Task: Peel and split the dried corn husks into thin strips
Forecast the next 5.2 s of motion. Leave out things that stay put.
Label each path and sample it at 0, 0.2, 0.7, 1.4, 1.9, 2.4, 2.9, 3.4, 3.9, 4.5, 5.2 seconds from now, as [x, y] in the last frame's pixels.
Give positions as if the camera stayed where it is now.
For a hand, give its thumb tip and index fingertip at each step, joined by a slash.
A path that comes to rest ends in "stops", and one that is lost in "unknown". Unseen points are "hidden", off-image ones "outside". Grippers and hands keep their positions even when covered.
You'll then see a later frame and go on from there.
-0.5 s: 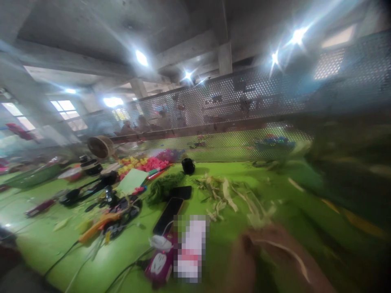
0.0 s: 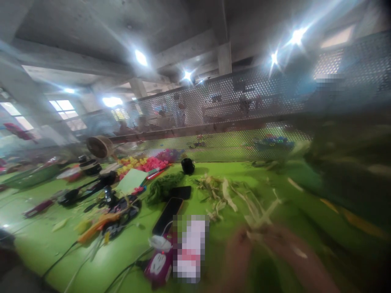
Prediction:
pale corn husk strips: [257, 230] [257, 228] [257, 229] [262, 236] [264, 233] [257, 226] [262, 231] [263, 229] [263, 231] [261, 242] [260, 233]
left hand: [256, 235]/[258, 230] [261, 243]/[258, 229] [253, 226]/[250, 233] [264, 241]/[260, 244] [266, 238]/[262, 246] [257, 227]/[255, 234] [259, 241]/[257, 248] [260, 237]/[258, 241] [264, 237]/[258, 240] [254, 245]/[254, 242] [261, 244]/[260, 246]
right hand: [269, 235]/[268, 243] [267, 239]/[273, 248] [261, 241]/[260, 239] [266, 240]/[265, 241] [272, 231]/[268, 233] [264, 234]/[261, 237] [264, 237]/[264, 240] [266, 235]/[268, 237] [264, 235]/[267, 242] [267, 251]/[258, 247] [266, 236]/[262, 240]

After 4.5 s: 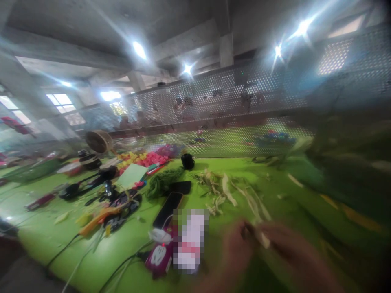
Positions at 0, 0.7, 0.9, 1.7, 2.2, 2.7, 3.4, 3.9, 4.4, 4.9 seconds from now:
pale corn husk strips: [260, 235] [259, 227] [260, 227] [257, 223] [265, 232] [267, 232] [265, 240] [265, 239] [260, 234] [260, 237]
left hand: [253, 238]/[253, 235] [259, 237]/[258, 239] [256, 233]/[255, 233] [255, 228]/[251, 232] [271, 243]/[264, 244] [261, 235]/[256, 237] [257, 245]/[259, 243] [258, 248]/[259, 245] [255, 244]/[255, 244] [255, 243]/[258, 244]
right hand: [266, 244]/[257, 241] [265, 230]/[261, 233] [268, 231]/[263, 226] [263, 232]/[261, 234] [268, 220]/[266, 224] [287, 214]/[284, 220] [267, 235]/[265, 241] [265, 237]/[265, 245] [266, 243]/[257, 230] [265, 238]/[257, 234]

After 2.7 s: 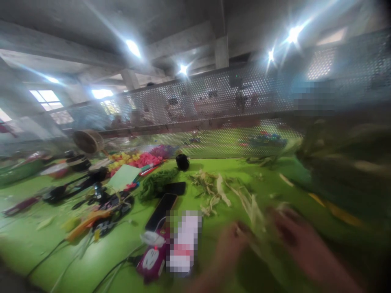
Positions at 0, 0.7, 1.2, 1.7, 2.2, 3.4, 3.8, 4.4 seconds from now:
pale corn husk strips: [259, 231] [258, 239] [258, 238] [252, 233] [253, 236] [249, 240] [245, 232] [249, 235]
left hand: [253, 234]/[249, 236] [250, 244]/[252, 242] [250, 247]/[252, 244] [248, 243]/[248, 243] [248, 243]/[251, 243] [250, 246]/[253, 244] [251, 245]/[252, 246] [249, 248]/[252, 248]
right hand: [278, 213]/[275, 219] [260, 234]/[257, 240] [258, 237]/[258, 244] [259, 242]/[250, 230] [257, 237]/[250, 233] [254, 237]/[253, 242] [255, 243]/[242, 236] [250, 240]/[251, 248]

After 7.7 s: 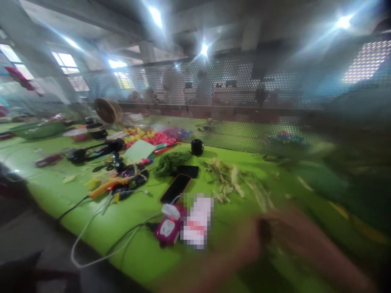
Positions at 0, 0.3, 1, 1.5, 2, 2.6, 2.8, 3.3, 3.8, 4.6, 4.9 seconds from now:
pale corn husk strips: [269, 232] [270, 226] [274, 238] [267, 227] [257, 209] [260, 207] [261, 206] [262, 209] [263, 209] [263, 205] [262, 205]
left hand: [274, 237]/[275, 227] [274, 237]/[271, 237] [275, 239]/[272, 242] [277, 236]/[273, 231] [263, 211]/[258, 212] [257, 212]/[258, 215] [257, 211]/[257, 213] [265, 213]/[255, 215] [263, 215]/[257, 214] [263, 213]/[255, 214] [259, 209]/[250, 211]
right hand: [275, 229]/[266, 222] [276, 228]/[274, 234] [279, 230]/[276, 236] [272, 227]/[262, 224] [268, 228]/[259, 224] [267, 224]/[262, 224] [268, 224]/[262, 225] [269, 224]/[263, 224] [273, 223]/[267, 212] [273, 226]/[266, 225] [269, 231]/[264, 232]

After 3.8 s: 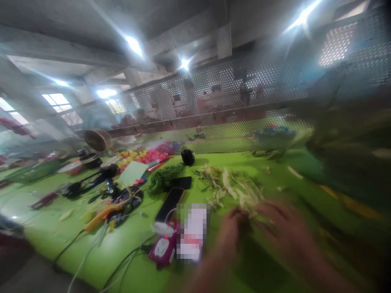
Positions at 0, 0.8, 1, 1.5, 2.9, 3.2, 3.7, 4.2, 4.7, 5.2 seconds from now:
pale corn husk strips: [250, 208] [250, 204] [250, 204] [247, 201] [256, 216] [262, 221] [252, 219] [258, 215] [256, 217] [250, 211]
right hand: [262, 220]/[255, 210] [261, 224]/[256, 224] [260, 229]/[255, 232] [259, 241]/[253, 240] [265, 210]/[263, 212] [266, 208]/[267, 214] [261, 220]/[257, 221] [265, 212]/[260, 208] [265, 210]/[268, 218] [262, 216]/[258, 209]

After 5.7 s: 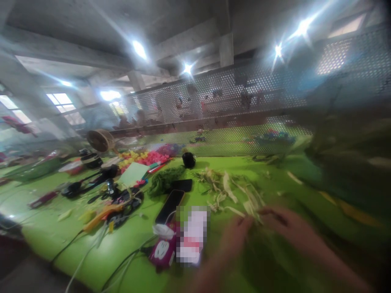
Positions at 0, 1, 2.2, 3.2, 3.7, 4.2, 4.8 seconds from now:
right hand: [262, 217]/[259, 217] [266, 213]/[263, 212] [265, 209]/[266, 222] [259, 218]/[261, 225] [258, 216]/[253, 211] [258, 215]/[257, 222] [261, 221]/[258, 224]

